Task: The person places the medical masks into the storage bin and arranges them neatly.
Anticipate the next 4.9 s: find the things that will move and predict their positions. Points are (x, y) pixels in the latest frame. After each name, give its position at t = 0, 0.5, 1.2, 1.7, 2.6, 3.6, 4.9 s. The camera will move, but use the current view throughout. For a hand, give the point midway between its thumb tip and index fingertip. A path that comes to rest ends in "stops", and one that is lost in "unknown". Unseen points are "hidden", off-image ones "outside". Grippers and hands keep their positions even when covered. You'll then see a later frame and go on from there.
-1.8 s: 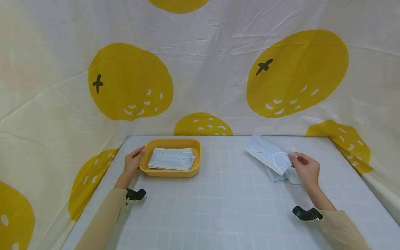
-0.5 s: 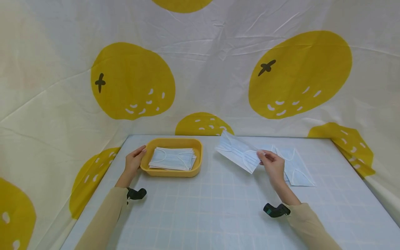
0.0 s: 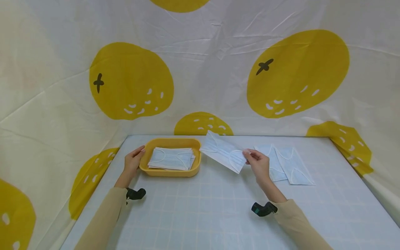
light blue medical mask: (223, 152) (210, 151) (188, 153) (179, 153) (168, 156) stops
right hand: (245, 152) (230, 150) (207, 150) (195, 147) (182, 147) (183, 150) (187, 147)

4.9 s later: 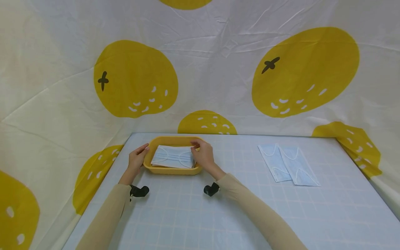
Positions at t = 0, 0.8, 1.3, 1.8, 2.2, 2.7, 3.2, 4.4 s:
right hand: (190, 145) (206, 143) (223, 144) (239, 145) (253, 147) (274, 148) (289, 147) (316, 165)

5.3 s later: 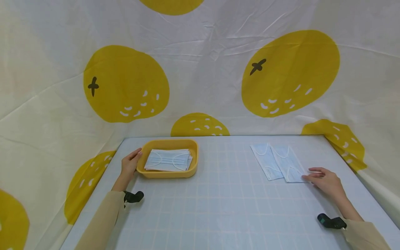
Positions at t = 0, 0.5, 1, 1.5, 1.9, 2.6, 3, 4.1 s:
right hand: (310, 175) (307, 177) (308, 177) (307, 178) (308, 181) (311, 175) (317, 168) (322, 158)

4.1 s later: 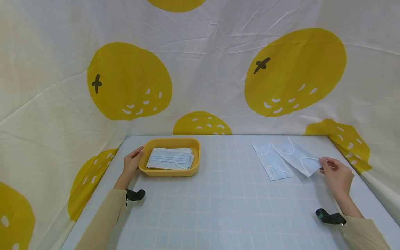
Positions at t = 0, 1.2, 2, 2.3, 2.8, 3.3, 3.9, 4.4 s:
light blue medical mask: (297, 157) (300, 147) (279, 141) (267, 140) (250, 144) (234, 147) (217, 150) (208, 152)
right hand: (326, 159) (331, 149) (308, 141) (294, 141) (275, 144) (257, 146) (240, 149) (229, 149)

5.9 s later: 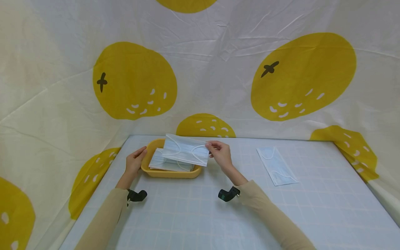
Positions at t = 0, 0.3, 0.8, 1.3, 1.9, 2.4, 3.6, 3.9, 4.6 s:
light blue medical mask: (186, 149) (182, 149) (175, 153) (173, 155) stops
right hand: (205, 144) (200, 143) (191, 144) (188, 147) (187, 150) (188, 149) (202, 143) (211, 143) (232, 146)

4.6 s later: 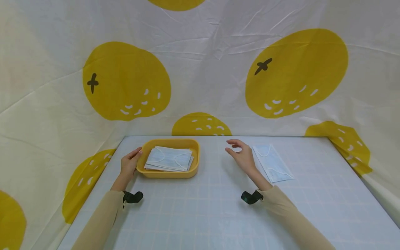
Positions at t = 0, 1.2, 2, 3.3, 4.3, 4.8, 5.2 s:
right hand: (227, 145) (271, 148) (292, 154) (291, 173) (290, 178) (295, 169) (299, 163)

